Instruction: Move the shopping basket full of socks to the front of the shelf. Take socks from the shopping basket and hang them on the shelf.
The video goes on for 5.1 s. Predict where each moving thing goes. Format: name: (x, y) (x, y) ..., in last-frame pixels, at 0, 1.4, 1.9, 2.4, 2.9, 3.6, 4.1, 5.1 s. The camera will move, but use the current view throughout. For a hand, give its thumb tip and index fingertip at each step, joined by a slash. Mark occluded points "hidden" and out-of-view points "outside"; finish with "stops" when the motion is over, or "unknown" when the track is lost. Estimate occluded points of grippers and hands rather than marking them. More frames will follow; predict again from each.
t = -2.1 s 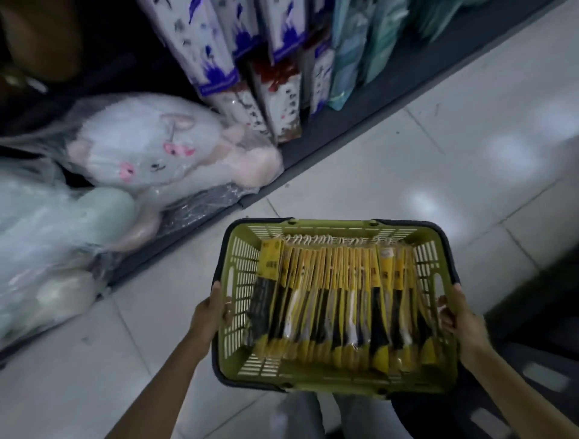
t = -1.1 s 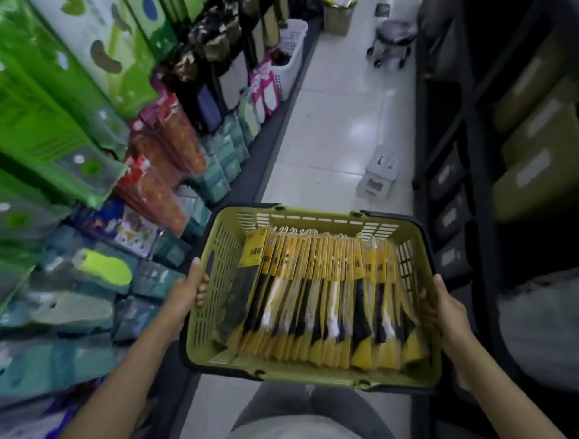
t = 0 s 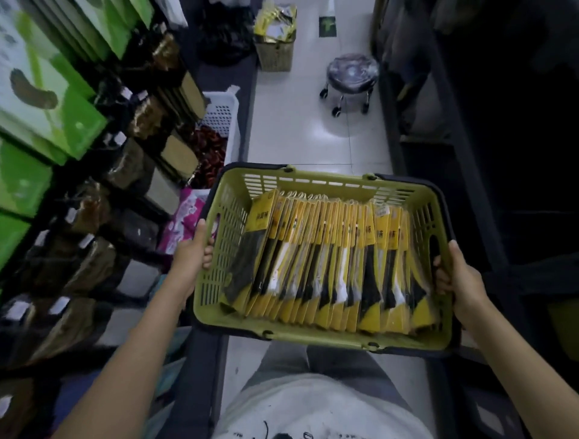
green shopping basket: (326, 260) outside outside outside (270, 2) (275, 82) stops
yellow pack of black socks: (249, 253) (249, 253) (249, 253) (249, 253) (249, 253) (249, 253) (249, 253) (271, 109)
left hand: (203, 218)/(212, 243) outside outside outside (249, 20)/(259, 21) (268, 99)/(274, 98) (264, 97)/(263, 109) (267, 104)/(267, 114)
right hand: (450, 242)/(433, 264) outside outside outside outside (265, 52)/(272, 57) (266, 55)/(265, 56) (265, 90)/(262, 94)

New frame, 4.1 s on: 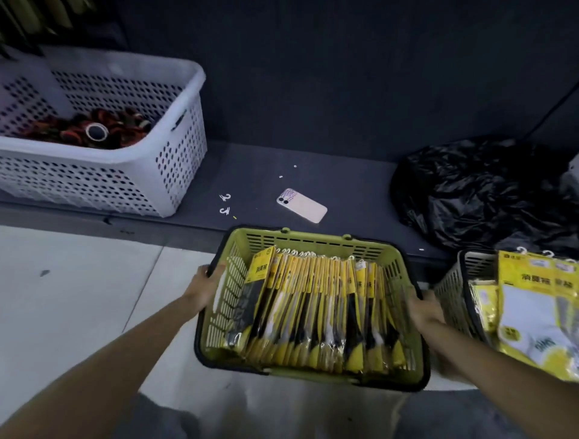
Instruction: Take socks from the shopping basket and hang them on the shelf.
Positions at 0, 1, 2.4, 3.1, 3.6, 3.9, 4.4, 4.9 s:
yellow pack of black socks: hidden hidden (319, 9) outside outside outside hidden hidden
yellow pack of black socks: (251, 299) (253, 296) (275, 130) outside outside outside outside outside
left hand: (223, 261)/(213, 266) (256, 285)/(250, 288) (269, 118)/(272, 106) outside outside outside outside outside
right hand: (407, 284)/(419, 287) (274, 274)/(284, 272) (321, 93)/(311, 93) outside outside outside outside outside

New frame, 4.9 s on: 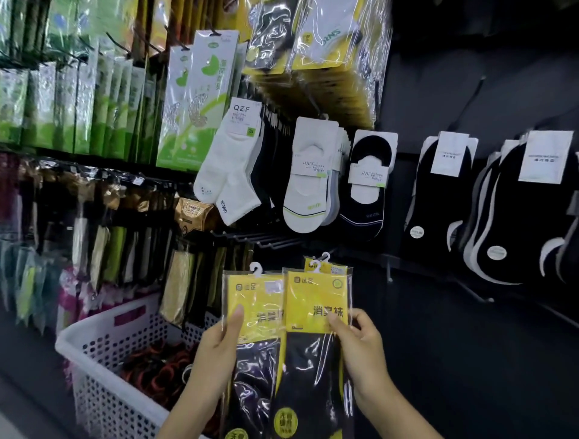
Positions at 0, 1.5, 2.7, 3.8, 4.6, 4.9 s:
yellow pack of black socks: (313, 358) (315, 279) hidden hidden hidden hidden
yellow pack of black socks: (252, 358) (293, 380) (320, 317) hidden hidden hidden
yellow pack of black socks with white lettering: hidden (261, 310) (234, 345) (312, 334) (309, 294) (309, 294)
left hand: (242, 306)/(236, 334) (289, 328)/(285, 327) (213, 288)/(212, 311) (296, 322)/(296, 307) outside outside
right hand: (327, 313)/(330, 319) (313, 326)/(318, 319) (341, 297)/(353, 301) (336, 293)/(329, 300) outside outside

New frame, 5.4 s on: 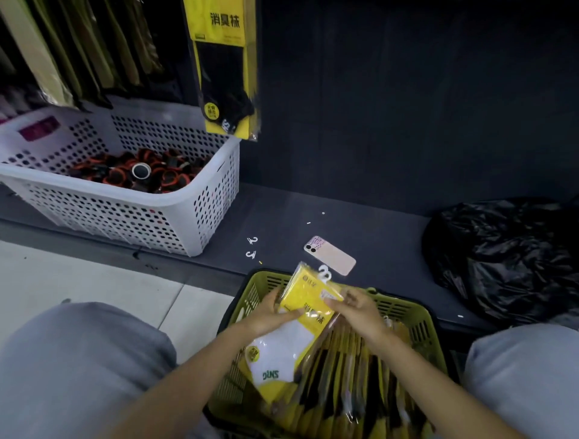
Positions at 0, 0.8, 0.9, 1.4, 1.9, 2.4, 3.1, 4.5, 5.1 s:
yellow pack of white socks: (288, 335) (220, 119) (227, 111) (218, 79) (220, 34) (220, 34) hidden hidden hidden
yellow pack of grey socks: hidden (170, 76) (161, 108) (100, 50) (167, 97) (226, 74) (228, 64) hidden hidden
yellow pack of black socks: hidden (186, 121) (166, 120) (103, 67) (158, 98) (180, 142) (189, 142) (251, 106) (221, 67)
left hand: (304, 307)/(287, 288) (173, 74)/(162, 114) (149, 74)/(141, 112) outside/(49, 45) (137, 38)/(158, 70) (97, 24)/(88, 74) (112, 32)/(101, 79) (201, 98)/(186, 81) (305, 285)/(293, 270)
right hand: (324, 302)/(330, 303) (251, 64)/(249, 66) (242, 39)/(239, 42) outside/(230, 6) (219, 35)/(217, 48) (243, 5)/(242, 12) (253, 53)/(263, 57) (235, 66)/(236, 77) (348, 308)/(345, 306)

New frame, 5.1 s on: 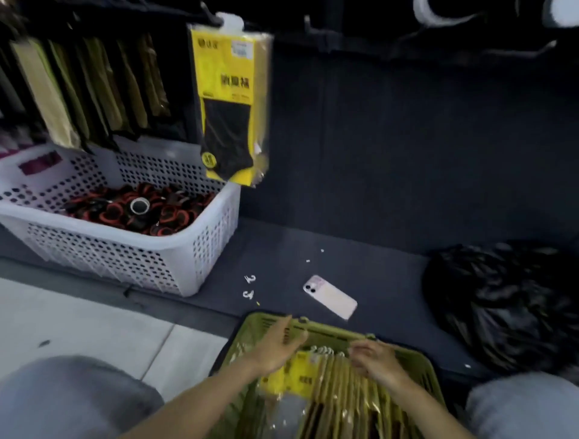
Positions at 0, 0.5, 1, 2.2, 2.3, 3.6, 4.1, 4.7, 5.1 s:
yellow pack of grey lettered socks: (288, 403) (283, 415) (294, 389) (226, 106) (220, 105) (214, 15) hidden hidden hidden
yellow pack of black socks with red lettering: hidden hidden hidden hidden hidden outside (142, 36) outside outside
yellow pack of grey lettered socks: hidden hidden hidden (126, 117) (108, 108) (173, 149) (119, 137) (167, 150) (197, 148)
yellow pack of black socks: hidden hidden hidden (177, 93) (164, 82) (223, 136) (168, 119) (216, 135) (169, 158)
left hand: (307, 332)/(293, 313) (295, 382)/(292, 376) (307, 354)/(294, 347) (113, 69)/(112, 69) (93, 55)/(91, 57) (162, 107)/(169, 107) (97, 93)/(108, 97) (158, 109)/(163, 111) (177, 105)/(188, 106)
right hand: (352, 358)/(348, 355) (307, 379)/(328, 374) (317, 353)/(321, 341) (251, 56)/(242, 56) (242, 51)/(232, 49) (226, 86)/(221, 87) (236, 64)/(231, 61) (228, 105)/(229, 106) (215, 109)/(211, 112)

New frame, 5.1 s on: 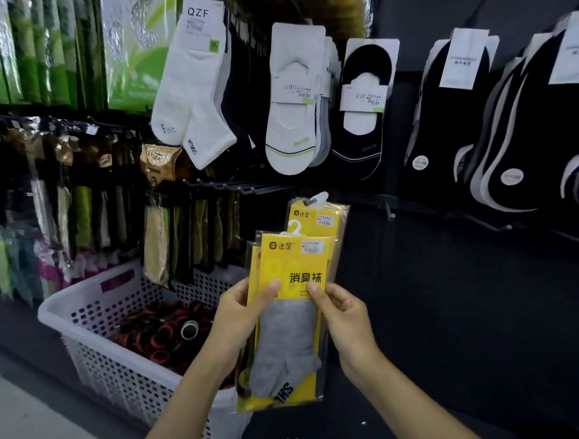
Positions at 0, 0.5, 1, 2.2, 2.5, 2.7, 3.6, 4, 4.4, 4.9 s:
yellow pack of grey lettered socks: (288, 319) (326, 290) (311, 276) hidden hidden hidden hidden hidden hidden hidden
yellow pack of black socks: (252, 317) (239, 315) (230, 306) (303, 286) (309, 270) stops
bunch of yellow sock packs: hidden hidden hidden hidden hidden hidden outside outside outside (333, 350)
left hand: (278, 282)/(282, 276) (214, 260)/(233, 258) (198, 255)/(214, 253) (274, 275)/(283, 261) (280, 297)/(278, 283) (289, 326)/(278, 310) outside outside outside (322, 326)/(319, 308)
right hand: (309, 284)/(301, 283) (344, 254)/(341, 252) (323, 247)/(322, 249) (321, 241)/(319, 250) (326, 257)/(332, 262) (344, 320)/(350, 318) outside outside outside (374, 315)/(356, 305)

